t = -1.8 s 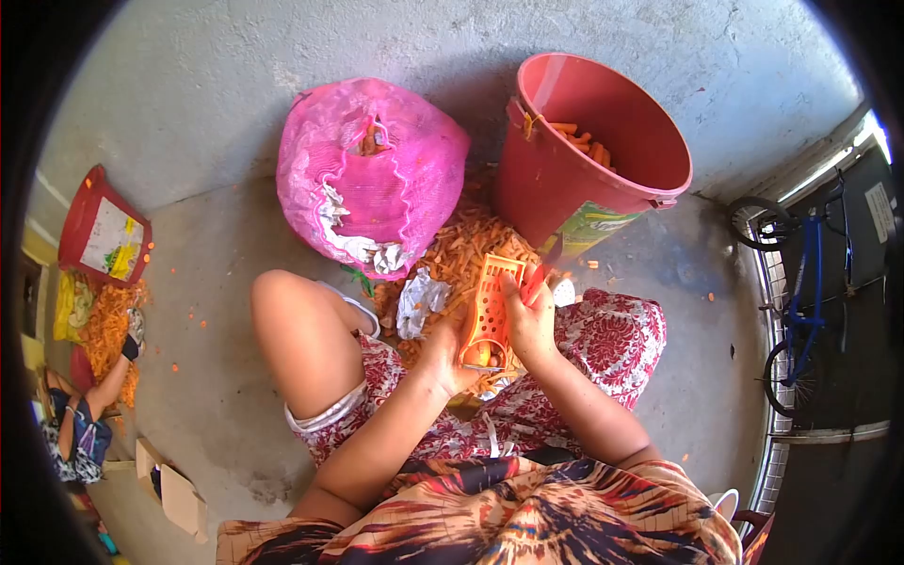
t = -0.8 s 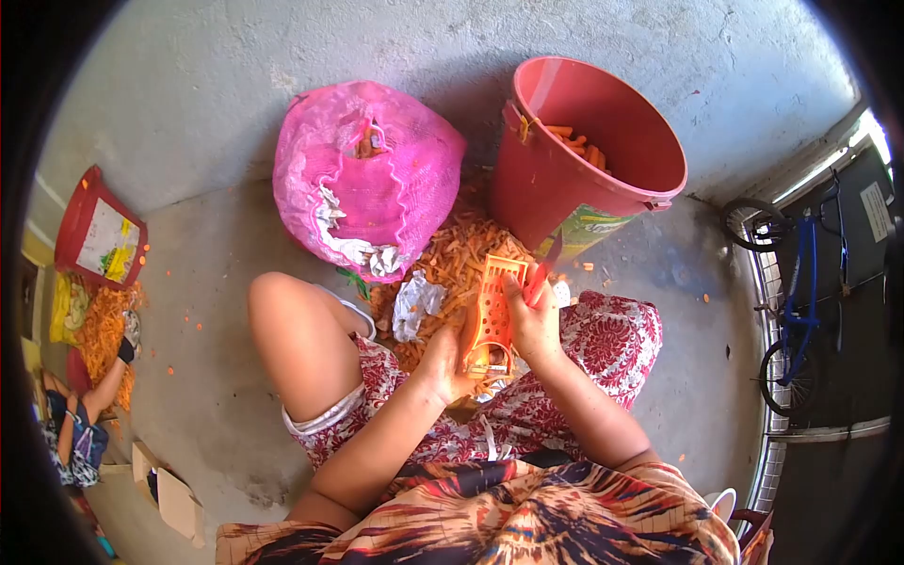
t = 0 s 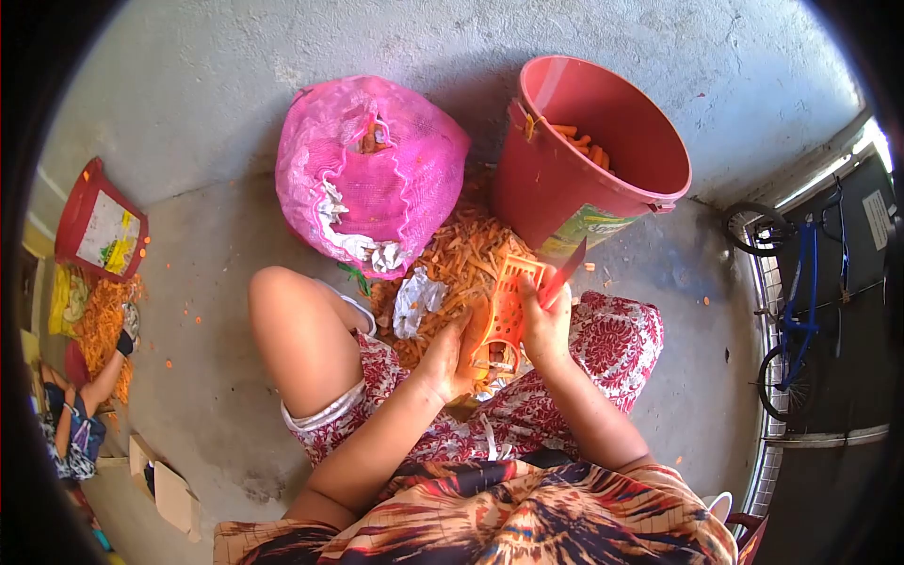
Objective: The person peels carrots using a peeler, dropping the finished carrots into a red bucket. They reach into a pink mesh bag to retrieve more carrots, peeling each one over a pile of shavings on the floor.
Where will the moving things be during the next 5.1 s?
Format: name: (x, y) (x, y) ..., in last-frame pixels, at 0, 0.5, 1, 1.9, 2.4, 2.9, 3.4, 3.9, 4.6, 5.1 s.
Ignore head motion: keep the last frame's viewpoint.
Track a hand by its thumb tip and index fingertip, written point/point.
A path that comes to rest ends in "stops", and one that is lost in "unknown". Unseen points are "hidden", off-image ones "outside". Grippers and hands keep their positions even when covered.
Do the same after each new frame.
orange plastic peeler: (508, 311) (503, 306) (525, 289) (545, 278) (508, 311) (563, 270) (505, 311) (532, 287) (516, 297) (534, 299)
red-handled knife: (564, 274) (553, 267) (582, 266) (601, 250) (566, 277) (627, 252) (562, 276) (593, 254) (571, 261) (564, 264)
short thick carrot: (476, 335) (480, 327) (475, 335) (485, 343) (485, 330) (482, 351) (481, 334) (480, 343) (490, 359) (470, 341)
left hand: (469, 307)/(497, 307) (470, 298)/(498, 302) (463, 310)/(488, 312) (480, 309)/(499, 322) (475, 299)/(505, 303) (473, 315)/(499, 330) (468, 298)/(503, 303) (472, 303)/(503, 321) (454, 302)/(518, 338) (493, 339)/(487, 317)
right hand: (523, 277)/(522, 278) (521, 276)/(521, 276) (542, 260)/(541, 264) (564, 248)/(560, 248) (526, 278)/(524, 282) (585, 242)/(581, 253) (519, 277)/(517, 281) (549, 253)/(545, 257) (534, 263)/(537, 279) (540, 276)/(536, 267)

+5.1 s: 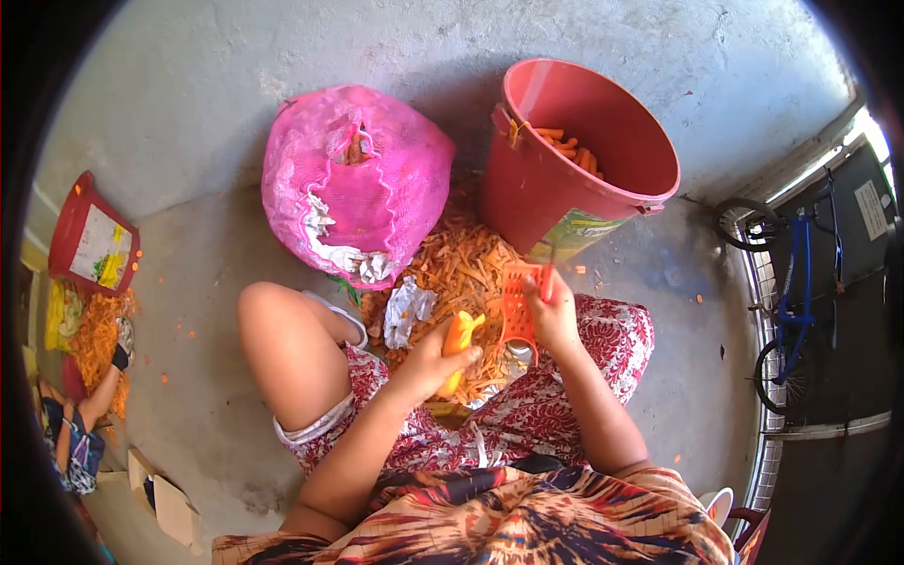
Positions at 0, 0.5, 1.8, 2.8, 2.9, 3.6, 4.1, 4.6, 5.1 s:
orange plastic peeler: (520, 308) (484, 366) (484, 368) (474, 358) (474, 358) (469, 363) (464, 371) (463, 374) (468, 359)
red-handled knife: (549, 271) (466, 329) (473, 322) (469, 317) (468, 315) (465, 324) (465, 330) (464, 334) (468, 320)
short thick carrot: (456, 352) (441, 332) (453, 333) (428, 306) (428, 307) (425, 311) (427, 316) (427, 317) (428, 307)
left hand: (479, 350)/(472, 328) (453, 341)/(439, 325) (469, 341)/(456, 326) (415, 311)/(413, 299) (415, 311)/(413, 300) (406, 320)/(403, 309) (408, 327)/(406, 313) (408, 330)/(406, 314) (405, 317)/(401, 303)
right hand: (526, 285)/(521, 276) (476, 349)/(479, 340) (472, 339)/(474, 331) (460, 339)/(462, 340) (460, 339)/(461, 339) (459, 348)/(460, 345) (457, 356)/(458, 353) (456, 357)/(456, 356) (462, 343)/(464, 345)

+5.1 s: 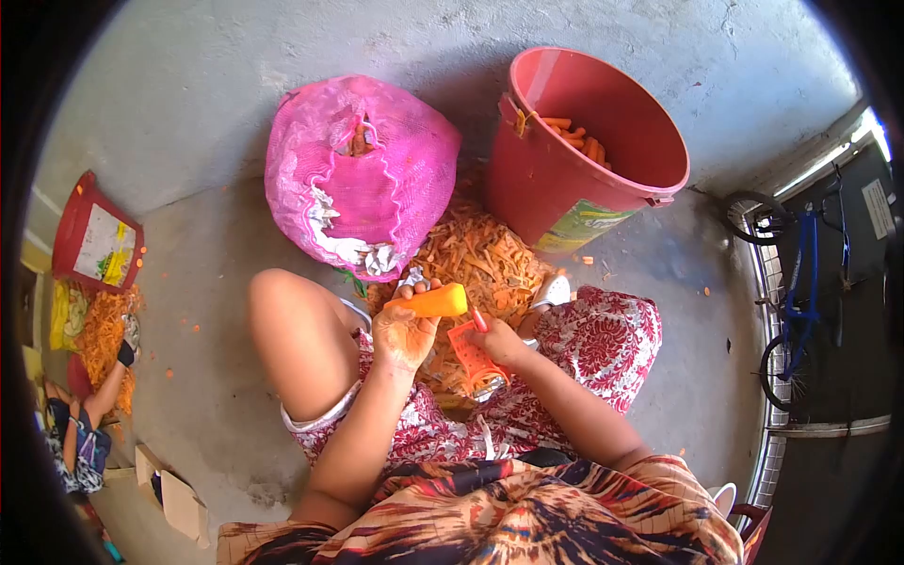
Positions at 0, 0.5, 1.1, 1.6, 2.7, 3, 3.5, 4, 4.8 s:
orange plastic peeler: (475, 353) (488, 331) (547, 308) (525, 305) (466, 260) (465, 261) (470, 241) (467, 231) (478, 158)
red-handled knife: (475, 314) (503, 288) (578, 267) (556, 259) (438, 240) (438, 240) (446, 212) (451, 199) (510, 131)
short thick carrot: (434, 302) (429, 304) (580, 133) hidden hidden hidden hidden hidden hidden
long tapered carrot: hidden hidden hidden hidden hidden hidden (318, 116) (331, 105) (421, 170)
left hand: (410, 312)/(407, 298) (409, 291)/(427, 293) (567, 144)/(554, 136) (465, 253)/(466, 253) (346, 156)/(335, 158) (342, 163)/(329, 162) (308, 115)/(303, 124) (299, 117)/(295, 109) (416, 138)/(438, 147)
right hand: (468, 336)/(471, 338) (486, 306)/(480, 308) (552, 275)/(541, 278) (532, 274)/(526, 278) (455, 244)/(460, 239) (459, 244)/(463, 240) (467, 221)/(467, 217) (467, 214)/(467, 206) (487, 135)/(486, 140)

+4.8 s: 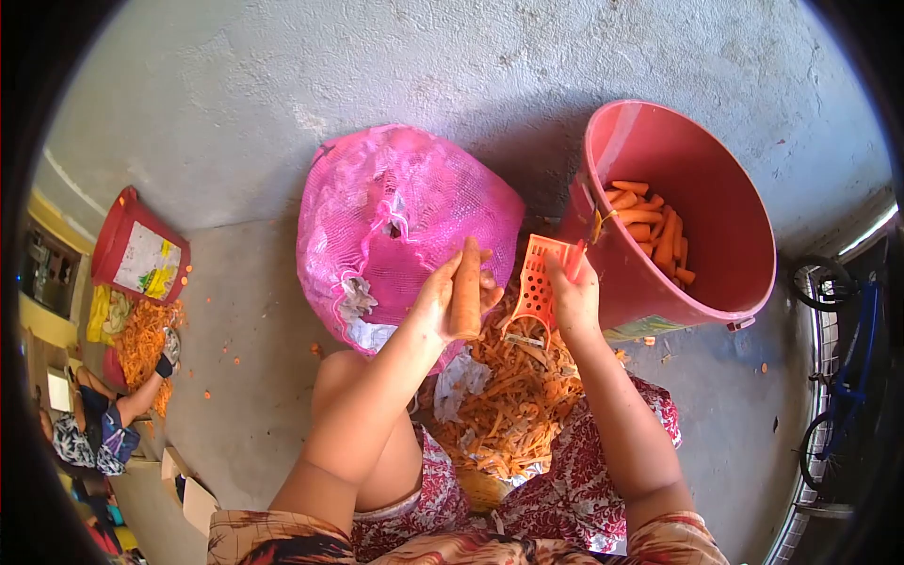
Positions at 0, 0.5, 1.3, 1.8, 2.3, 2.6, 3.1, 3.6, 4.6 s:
orange plastic peeler: (537, 284) (521, 281) (574, 253) (541, 265) (537, 278) (513, 296) (591, 245) (507, 301) (510, 297)
red-handled knife: (581, 249) (578, 241) (638, 223) (591, 235) (604, 243) (573, 260) (658, 219) (567, 264) (574, 262)
long tapered carrot: (466, 288) (492, 296) (500, 312) (501, 330) (498, 317) (493, 333) (504, 335) (492, 347) (487, 327)
left hand: (460, 246)/(489, 255) (496, 263)/(521, 263) (501, 275)/(521, 285) (509, 282)/(529, 297) (497, 279)/(521, 289) (497, 268)/(526, 278) (505, 295)/(525, 314) (491, 270)/(522, 276) (493, 274)/(521, 281)
right hand: (551, 254)/(549, 257) (536, 245)/(531, 247) (598, 223)/(593, 231) (560, 237)/(562, 241) (555, 245)/(555, 252) (527, 261)/(529, 260) (623, 215)/(616, 220) (516, 265)/(517, 263) (526, 261)/(526, 262)

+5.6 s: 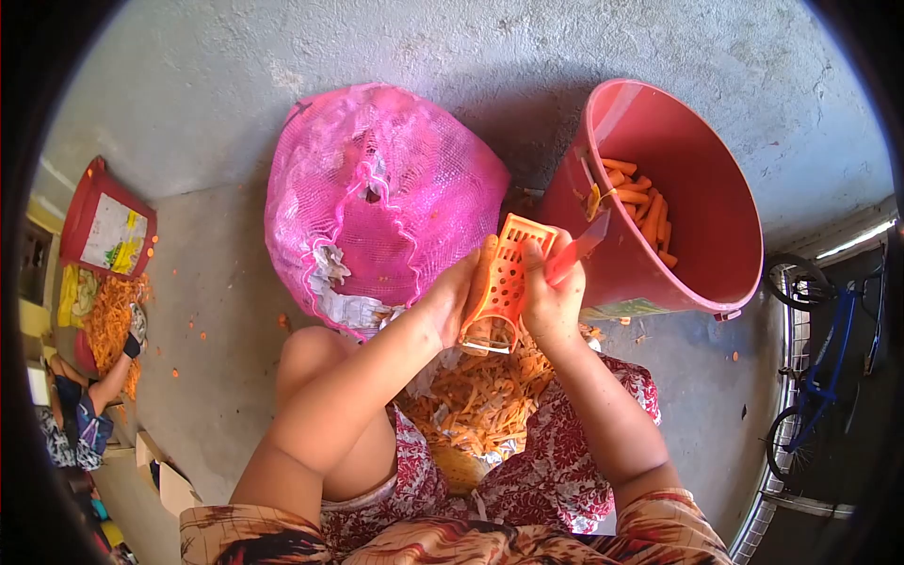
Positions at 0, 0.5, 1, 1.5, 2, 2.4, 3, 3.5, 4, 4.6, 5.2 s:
orange plastic peeler: (508, 277) (510, 280) (587, 228) (511, 274) (608, 221) (520, 268) (607, 224) (507, 274) (557, 241) (516, 270) (566, 247)
red-handled knife: (579, 247) (581, 257) (640, 220) (582, 244) (677, 212) (595, 243) (680, 214) (581, 248) (627, 221) (588, 249) (644, 228)
long tapered carrot: (479, 288) (482, 289) (495, 320) (480, 288) (500, 319) (491, 281) (504, 311) (484, 295) (493, 309) (488, 316) (488, 292)
left hand: (489, 245)/(517, 259) (489, 252)/(517, 260) (502, 274)/(521, 301) (487, 245)/(520, 254) (511, 279)/(519, 309) (492, 252)/(520, 259) (504, 277)/(526, 305) (489, 252)/(522, 258) (502, 268)/(518, 299) (494, 255)/(524, 266) (492, 260)/(517, 284)
right hand: (529, 242)/(528, 239) (530, 248)/(529, 244) (619, 204)/(615, 210) (532, 236)/(529, 237) (639, 201)/(631, 210) (544, 233)/(541, 232) (647, 202)/(639, 205) (530, 239)/(530, 241) (583, 220)/(582, 222) (539, 239)/(538, 238) (594, 214)/(590, 229)

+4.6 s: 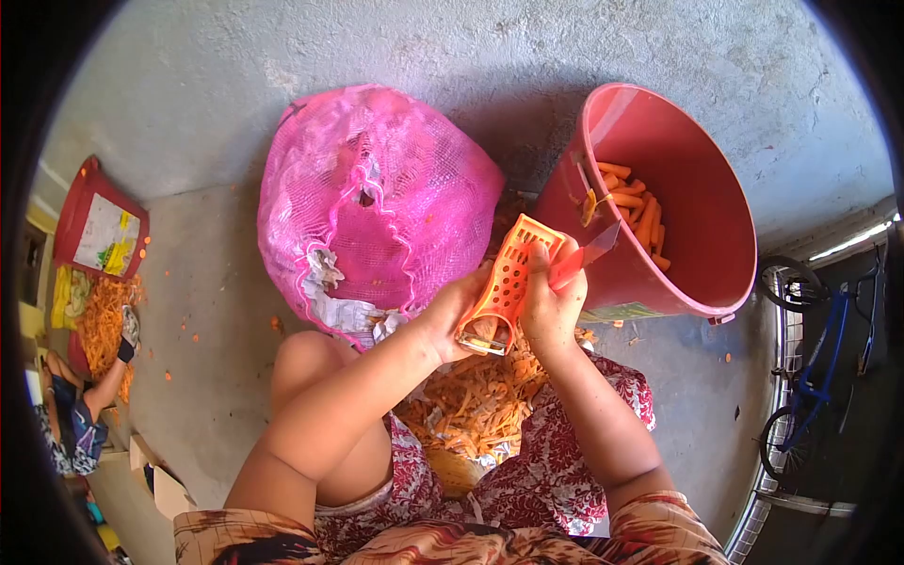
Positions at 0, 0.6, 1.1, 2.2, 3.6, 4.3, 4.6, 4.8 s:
orange plastic peeler: (513, 277) (562, 254) (516, 278) (544, 254) (615, 239) (605, 255) (600, 253) (621, 244)
red-handled knife: (585, 256) (641, 235) (584, 256) (616, 234) (684, 238) (682, 249) (674, 245) (695, 241)
long tapered carrot: (484, 322) (484, 298) (487, 328) (492, 312) (501, 310) (498, 336) (498, 337) (500, 350)
left hand: (490, 261)/(520, 272) (488, 267)/(513, 290) (494, 272)/(520, 297) (497, 274)/(520, 300) (518, 323)/(509, 317) (525, 319)/(521, 334) (520, 303)/(521, 337) (520, 319)/(520, 359)
right hand: (535, 245)/(534, 244) (591, 221)/(587, 236) (539, 246)/(539, 246) (571, 228)/(569, 230) (648, 221)/(637, 228) (640, 228)/(632, 231) (632, 225)/(624, 234) (659, 222)/(647, 231)

